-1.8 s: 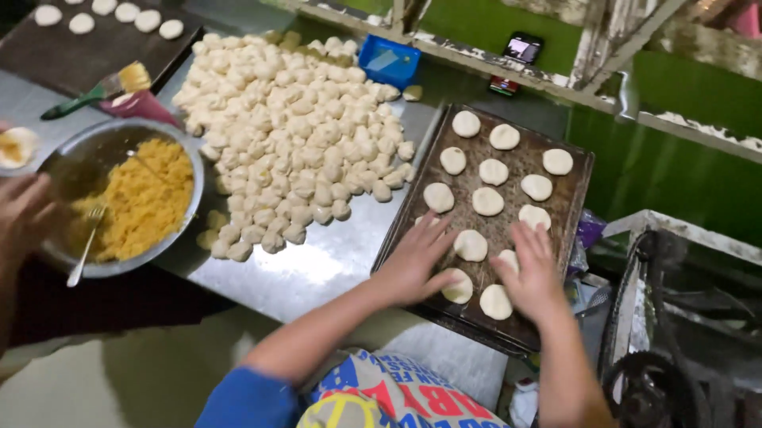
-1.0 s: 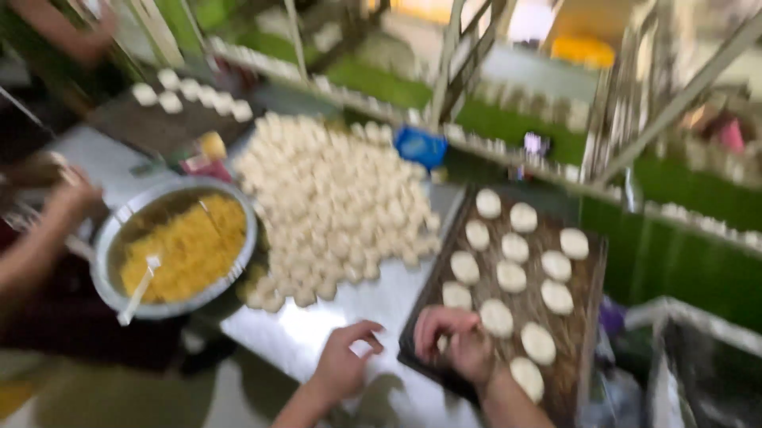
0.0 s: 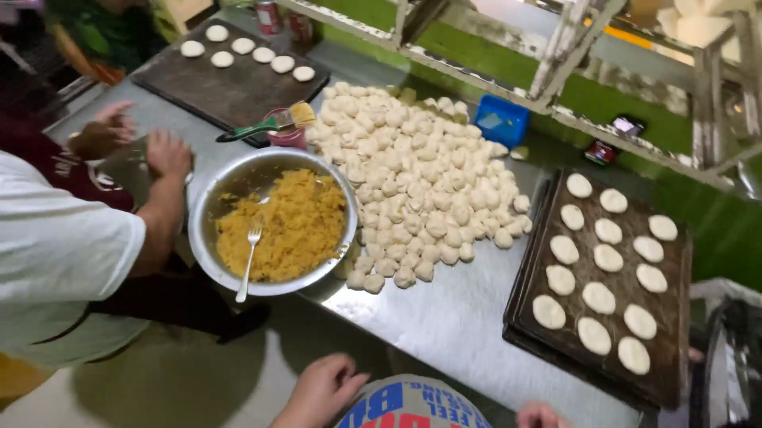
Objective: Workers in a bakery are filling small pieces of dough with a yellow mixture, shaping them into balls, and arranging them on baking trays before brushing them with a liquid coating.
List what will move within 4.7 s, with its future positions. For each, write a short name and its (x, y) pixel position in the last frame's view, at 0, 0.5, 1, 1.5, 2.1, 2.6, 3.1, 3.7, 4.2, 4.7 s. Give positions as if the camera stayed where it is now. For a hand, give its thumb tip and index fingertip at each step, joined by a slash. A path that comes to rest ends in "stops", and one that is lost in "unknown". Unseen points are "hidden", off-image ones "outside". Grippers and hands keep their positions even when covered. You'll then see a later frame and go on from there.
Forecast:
green-handled pastry brush: (269, 124) (269, 124) (269, 124) (269, 124) (269, 124) (269, 124) (257, 117) (277, 90) (322, 99) (287, 113)
metal fork: (321, 185) (321, 176) (320, 167) (342, 196) (342, 207) (334, 211) stops
left hand: (366, 377)/(346, 383) (478, 356)/(467, 340) outside outside (280, 421)/outside outside (294, 279)/(289, 280) (237, 370)/(238, 384) (240, 376)/(246, 381) (217, 288)/(247, 285)
right hand: (529, 413)/(524, 418) (531, 300)/(533, 296) (305, 169)/(310, 178) (387, 192)/(377, 200) (334, 199)/(337, 205) (260, 145)/(267, 126) (254, 124)/(256, 120) (275, 85)/(272, 85) (329, 89)/(329, 91) (302, 119)/(290, 112)

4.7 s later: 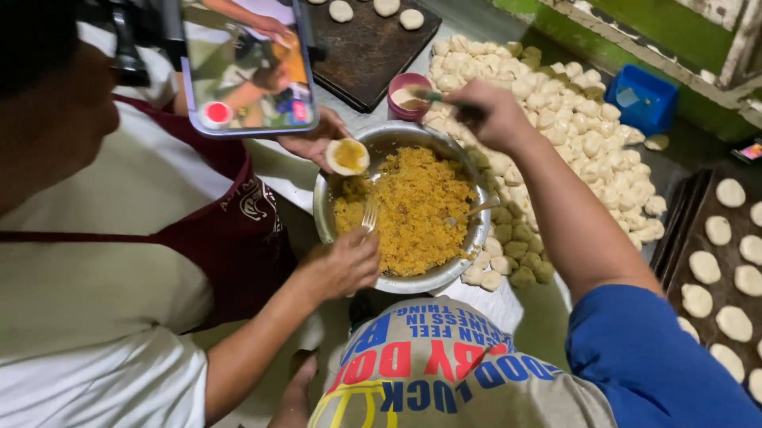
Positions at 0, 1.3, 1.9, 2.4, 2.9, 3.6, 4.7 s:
green-handled pastry brush: (442, 100) (648, 202) outside outside outside outside outside
left hand: (325, 271)/(353, 269) (333, 337)/(325, 341) (430, 329)/(420, 343) (425, 373)/(424, 366) (434, 340)/(435, 342) (460, 387)/(449, 401) (442, 409)/(436, 421)
right hand: (460, 110)/(448, 100) (669, 220)/(661, 213) outside outside outside outside outside

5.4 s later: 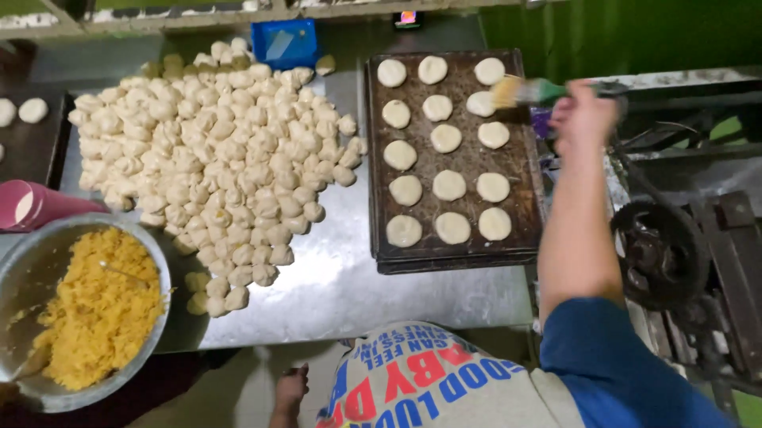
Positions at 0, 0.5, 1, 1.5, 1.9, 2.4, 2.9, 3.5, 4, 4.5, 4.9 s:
green-handled pastry brush: (551, 92) (474, 86) (507, 43) (488, 54) (435, 49) (393, 78) (106, 304) (15, 215) stops
left hand: (308, 359)/(310, 372) (337, 380)/(339, 389) (358, 415)/outside (357, 400)/(356, 412) (362, 402)/(361, 416) (352, 400)/(351, 413) outside unknown
right hand: (571, 84)/(571, 96) (492, 67)/(491, 73) (531, 39)/(530, 35) (510, 43)/(515, 52) (450, 33)/(456, 41) (405, 73)/(405, 71) (98, 322)/(94, 311) (6, 238)/outside (157, 235)/(131, 226) (432, 293)/(428, 288) (433, 267)/(423, 262)

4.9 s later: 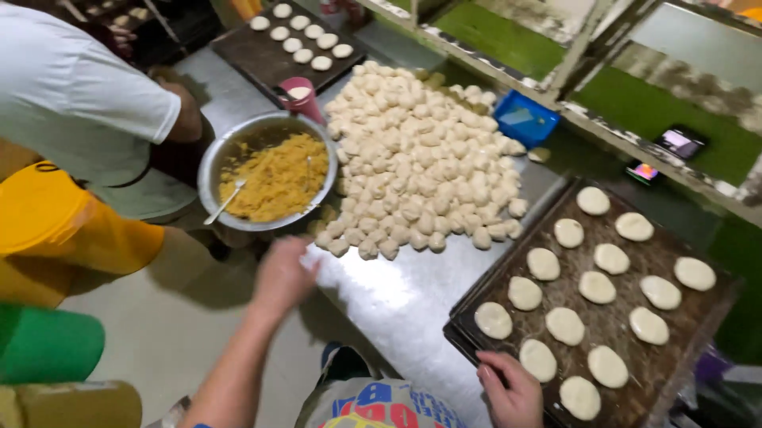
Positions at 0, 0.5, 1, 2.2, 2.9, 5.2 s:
metal fork: (311, 170) (311, 170) (337, 161) (553, 349) (575, 309) (646, 285)
left hand: (321, 259)/(311, 259) (320, 321)/(324, 309) (273, 278)/(279, 268) (404, 344)/(411, 332) (361, 318)/(365, 298) unknown
right hand: (481, 367)/(477, 355) (334, 210)/(340, 195) (350, 159)/(344, 170) (575, 350)/(569, 351) (598, 314)/(589, 314) (701, 294)/(664, 302)

